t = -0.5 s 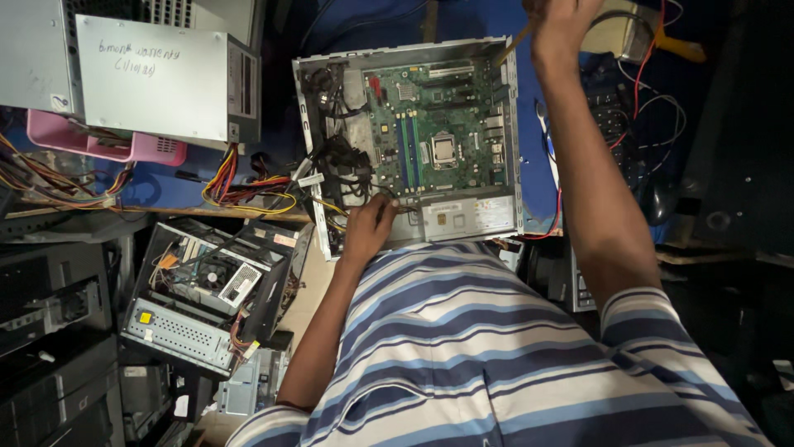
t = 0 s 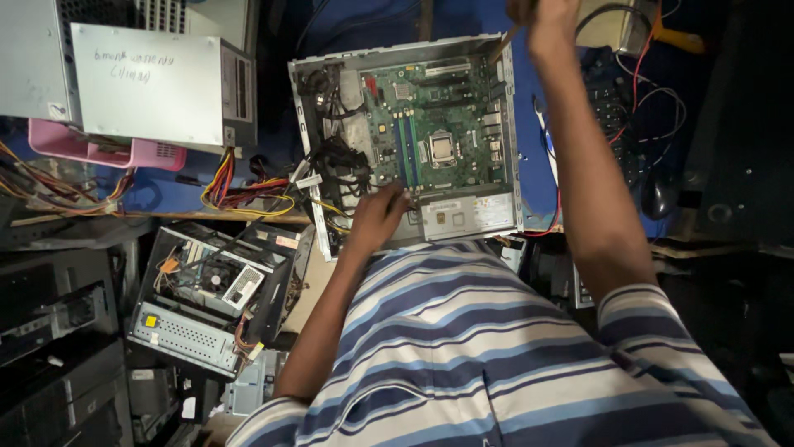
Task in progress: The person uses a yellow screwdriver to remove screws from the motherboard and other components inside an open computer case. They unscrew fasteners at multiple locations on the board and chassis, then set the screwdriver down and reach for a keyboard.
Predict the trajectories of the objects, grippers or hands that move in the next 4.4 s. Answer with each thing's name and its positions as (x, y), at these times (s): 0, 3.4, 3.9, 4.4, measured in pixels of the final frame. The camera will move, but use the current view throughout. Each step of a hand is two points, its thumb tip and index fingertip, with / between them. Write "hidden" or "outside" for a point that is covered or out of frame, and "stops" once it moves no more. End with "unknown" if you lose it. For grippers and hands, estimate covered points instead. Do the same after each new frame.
yellow screwdriver: (511, 35) (535, 15) stops
left hand: (408, 194)/(403, 194) (528, 34)/(544, 13) (526, 32)/(532, 11) (523, 34)/(527, 21)
right hand: outside/(531, 3) outside outside outside

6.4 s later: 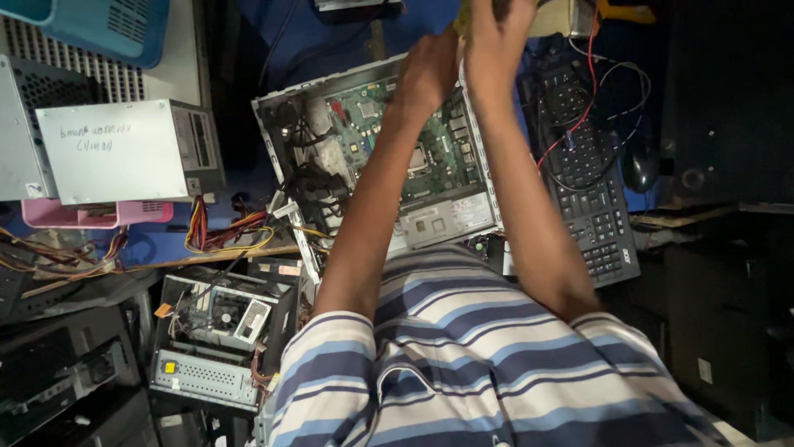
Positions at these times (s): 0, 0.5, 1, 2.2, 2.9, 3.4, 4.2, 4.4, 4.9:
yellow screwdriver: (460, 27) (458, 25) (460, 22) (458, 25) (456, 27) (473, 14) (459, 27) (454, 32) (452, 31)
left hand: (462, 43)/(459, 34) (455, 43)/(456, 34) (464, 41)/(470, 25) (461, 43)/(461, 36) (459, 50)/(461, 43) (470, 59)/(463, 53) (459, 57)/(459, 50) (459, 49)/(450, 51) (454, 53)/(446, 54)

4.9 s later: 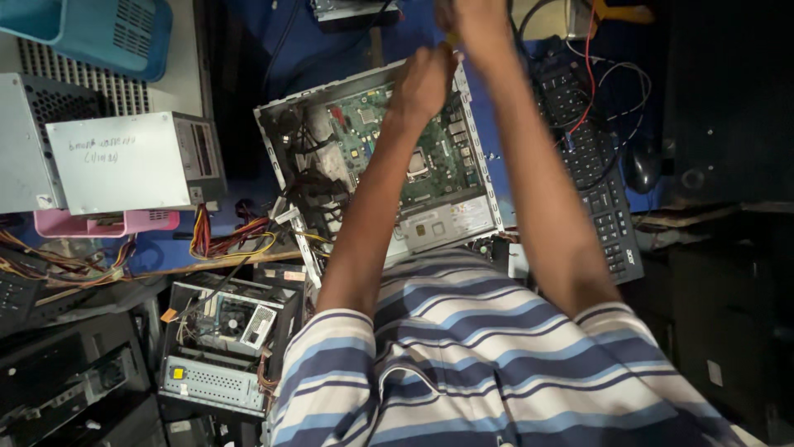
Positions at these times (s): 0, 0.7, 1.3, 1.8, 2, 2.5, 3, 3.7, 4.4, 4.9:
yellow screwdriver: (450, 38) (454, 36) (446, 31) (453, 31) (462, 38) (456, 35) (460, 28) (465, 36) (455, 42) (464, 26)
left hand: (453, 60)/(445, 60) (450, 63)/(451, 47) (445, 63)/(448, 32) (444, 66)/(449, 40) (458, 67)/(460, 51) (453, 61)/(458, 49) (447, 68)/(448, 58) (453, 73)/(452, 69) (457, 63)/(457, 63) (463, 63)/(457, 65)
right hand: outside/(452, 4) outside/(466, 8) outside/(461, 6) outside/(454, 3) outside/(471, 2) outside/(455, 10) outside/(449, 11) outside/(448, 4) outside/(447, 14) (454, 12)/(459, 6)

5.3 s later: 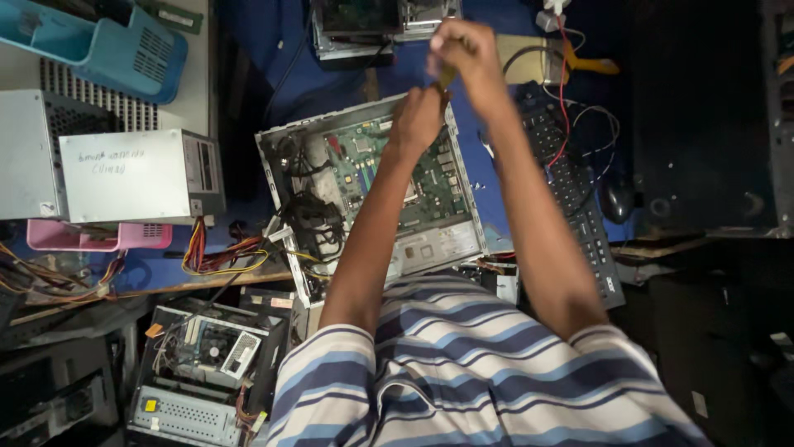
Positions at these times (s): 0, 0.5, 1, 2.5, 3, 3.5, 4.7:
yellow screwdriver: (444, 78) (448, 79) (441, 70) (434, 55) (340, 126) (294, 193) (350, 243)
left hand: (446, 96)/(442, 97) (449, 99)/(447, 101) (445, 99)/(445, 88) (437, 91)/(434, 89) (375, 125)/(378, 120) (336, 185)/(339, 177) (376, 232)/(375, 219)
right hand: (435, 38)/(443, 58) (446, 51)/(456, 74) (439, 23)/(443, 54) (436, 71)/(433, 9) (470, 115)/(467, 96) (452, 148)/(446, 143) (496, 176)/(496, 173)

